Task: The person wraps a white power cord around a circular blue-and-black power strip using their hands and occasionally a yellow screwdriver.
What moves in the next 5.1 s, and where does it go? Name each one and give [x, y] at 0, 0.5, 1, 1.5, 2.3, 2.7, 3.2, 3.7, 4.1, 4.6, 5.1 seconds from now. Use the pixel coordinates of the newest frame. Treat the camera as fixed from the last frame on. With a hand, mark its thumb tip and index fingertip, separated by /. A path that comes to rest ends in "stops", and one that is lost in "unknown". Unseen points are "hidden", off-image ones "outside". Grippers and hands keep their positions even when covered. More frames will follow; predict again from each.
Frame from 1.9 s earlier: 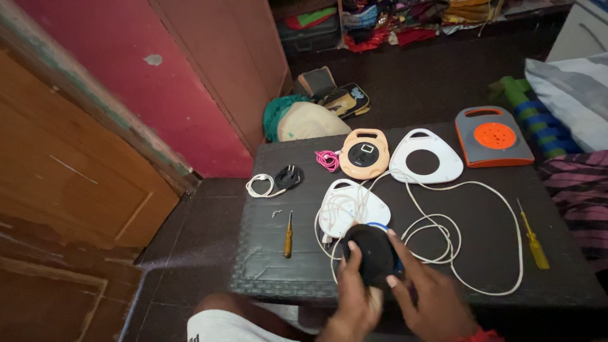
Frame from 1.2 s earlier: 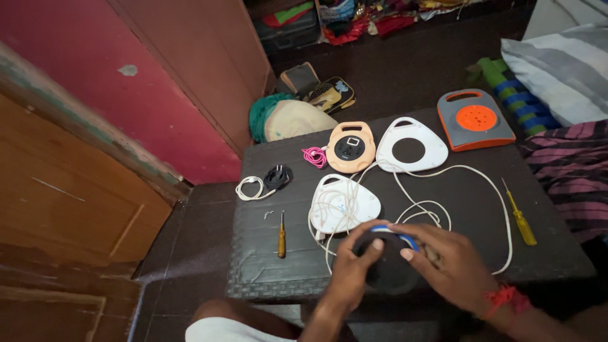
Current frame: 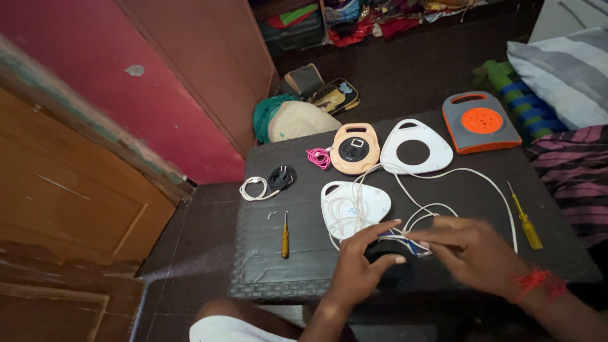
round blue-and-black power strip reel: [391, 260] [386, 260] [373, 247] [367, 244] [398, 254] [367, 239] [390, 249] [390, 261] [392, 259] [368, 252] [388, 259]
long white power cord: [430, 217] [430, 217] [433, 226] [433, 223] [432, 216] [442, 223] [445, 216] [440, 218] [438, 217] [445, 222] [445, 220]
left hand: [403, 260]/[398, 222] [392, 249]/[393, 235] [355, 231]/[359, 221] [349, 231]/[352, 217] [392, 249]/[395, 213] [355, 228]/[352, 208] [389, 251]/[373, 202] [400, 260]/[381, 234] [401, 257]/[379, 240] [355, 230]/[346, 230] [386, 247]/[382, 218]
right hand: [426, 248]/[402, 228] [417, 253]/[398, 233] [383, 275]/[388, 218] [402, 255]/[389, 225] [405, 261]/[400, 222] [391, 271]/[392, 214] [403, 251]/[393, 223] [413, 244]/[406, 232] [418, 238]/[416, 230] [380, 283]/[382, 219] [397, 270]/[381, 226]

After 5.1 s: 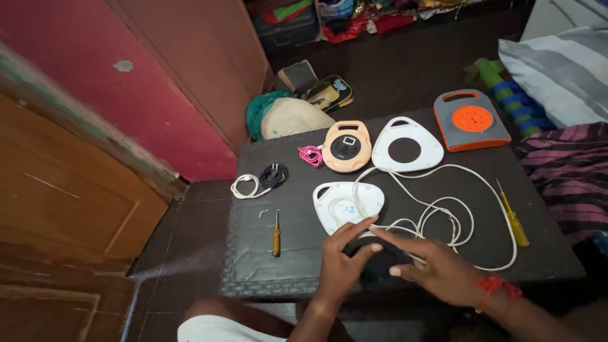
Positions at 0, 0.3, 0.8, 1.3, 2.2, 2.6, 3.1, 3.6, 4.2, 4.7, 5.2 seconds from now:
round blue-and-black power strip reel: [379, 258] [359, 246] [362, 250] [384, 262] [371, 238] [375, 246] [379, 247] [379, 258] [379, 249] [374, 253] [366, 245]
left hand: [377, 247]/[374, 218] [345, 226]/[351, 215] [342, 237]/[351, 223] [388, 258]/[383, 218] [346, 241]/[366, 207] [360, 238]/[369, 226] [365, 243]/[371, 232] [377, 264]/[384, 232] [362, 252]/[375, 234] [370, 248]/[380, 236] [342, 231]/[365, 226]
right hand: [387, 270]/[372, 226] [381, 260]/[373, 222] [370, 282]/[379, 224] [397, 251]/[381, 227] [393, 257]/[377, 218] [400, 258]/[378, 222] [393, 263]/[386, 205] [398, 274]/[388, 237] [397, 268]/[393, 233] [393, 269]/[392, 233] [396, 265]/[383, 224]

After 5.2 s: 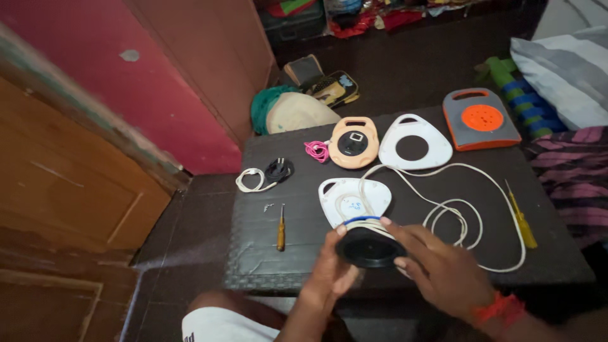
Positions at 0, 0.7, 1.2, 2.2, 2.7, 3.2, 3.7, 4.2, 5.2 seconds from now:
round blue-and-black power strip reel: [369, 242] [374, 251] [376, 251] [370, 247] [384, 248] [376, 242] [371, 241] [374, 244] [376, 238]
long white power cord: [448, 217] [443, 212] [439, 214] [435, 221] [441, 217] [443, 220] [441, 220] [439, 214] [446, 216]
left hand: [344, 228]/[368, 223] [372, 248]/[380, 227] [382, 255]/[383, 228] [345, 233]/[356, 215] [383, 252]/[385, 232] [368, 235]/[365, 220] [363, 233]/[362, 221] [381, 249]/[386, 228] [373, 236]/[374, 214]
right hand: [399, 262]/[386, 221] [401, 263]/[374, 230] [395, 259]/[383, 234] [384, 268]/[383, 239] [391, 262]/[393, 240] [395, 260]/[400, 241] [389, 260]/[388, 219] [391, 256]/[380, 232] [406, 252]/[391, 224]

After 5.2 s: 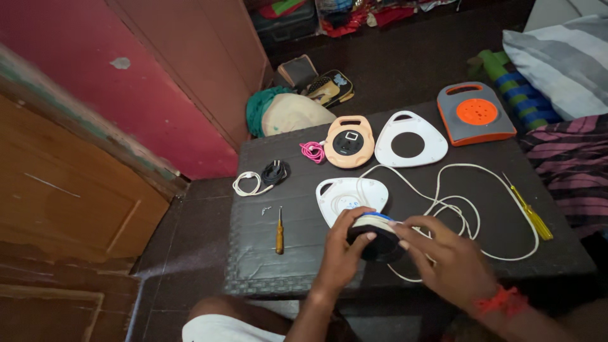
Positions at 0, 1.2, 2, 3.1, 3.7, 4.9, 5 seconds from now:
round blue-and-black power strip reel: [376, 237] [387, 249] [377, 237] [386, 239] [371, 235] [387, 245] [381, 236]
long white power cord: [447, 213] [451, 214] [450, 219] stops
left hand: [373, 235]/[374, 212] [390, 254]/[389, 230] [361, 237]/[358, 214] [387, 243]/[375, 217] [361, 231]/[356, 211] [370, 240]/[388, 221] [365, 232]/[380, 214]
right hand: [407, 250]/[391, 222] [395, 256]/[380, 236] [388, 256]/[403, 213] [394, 254]/[402, 229] [388, 259]/[394, 232] [391, 254]/[393, 219] [394, 254]/[394, 211]

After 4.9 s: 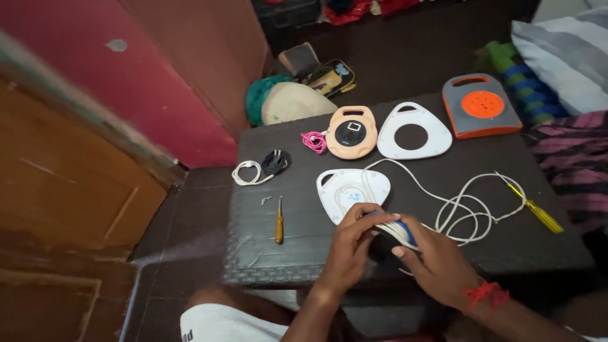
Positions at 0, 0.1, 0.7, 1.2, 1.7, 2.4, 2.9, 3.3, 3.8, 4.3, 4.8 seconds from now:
round blue-and-black power strip reel: [389, 237] [383, 229] [363, 225] [380, 230] [392, 233] [378, 230] [374, 225] [377, 229] [396, 240] [379, 225] [375, 231]
long white power cord: [460, 214] [457, 214] [453, 220] [456, 220] [456, 213] [438, 222] [442, 222] [461, 239] [461, 231] [444, 229] [456, 235]
left hand: [371, 232]/[392, 213] [367, 224]/[383, 206] [351, 220]/[350, 200] [369, 234]/[374, 223] [389, 243]/[396, 214] [365, 224]/[367, 200] [359, 216]/[362, 194] [362, 225]/[372, 214] [387, 246]/[410, 213] [373, 233]/[375, 219] [379, 232]/[364, 206]
right hand: [392, 247]/[395, 212] [395, 247]/[397, 204] [385, 264]/[374, 219] [386, 258]/[374, 217] [399, 246]/[386, 230] [412, 235]/[403, 220] [411, 238]/[402, 218] [391, 253]/[398, 211] [392, 257]/[404, 237] [408, 241]/[403, 220] [392, 247]/[390, 213]

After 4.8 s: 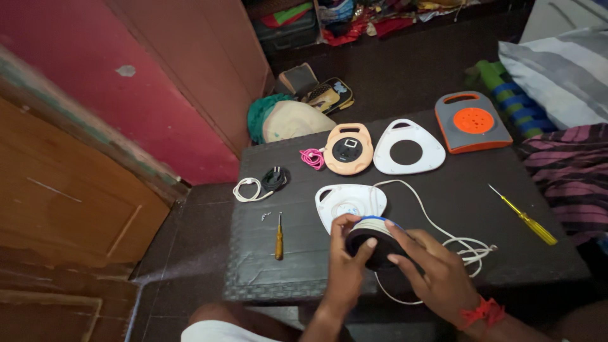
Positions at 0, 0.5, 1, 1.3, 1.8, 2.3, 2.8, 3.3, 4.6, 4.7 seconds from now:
round blue-and-black power strip reel: [373, 243] [381, 242] [391, 245] [368, 236] [274, 214] [377, 243] [367, 240] [377, 245] [368, 239] [362, 238]
long white power cord: [451, 247] [446, 249] [442, 249] [427, 246] [416, 225] [425, 223] [429, 231] [429, 233] [424, 243] [416, 243]
left hand: [377, 244]/[363, 220] [370, 241]/[369, 215] [388, 254]/[395, 222] [355, 235]/[362, 218] [261, 208]/[259, 194] [369, 248]/[379, 233] [356, 233]/[355, 220] [381, 248]/[373, 211] [357, 232]/[359, 215] [346, 229]/[346, 212]
right hand: [391, 260]/[388, 225] [399, 257]/[406, 206] [395, 257]/[403, 232] [396, 262]/[396, 226] [451, 207]/[452, 205] [409, 252]/[396, 221] [394, 270]/[388, 229] [396, 256]/[383, 217] [389, 266]/[390, 225] [383, 277]/[390, 247]

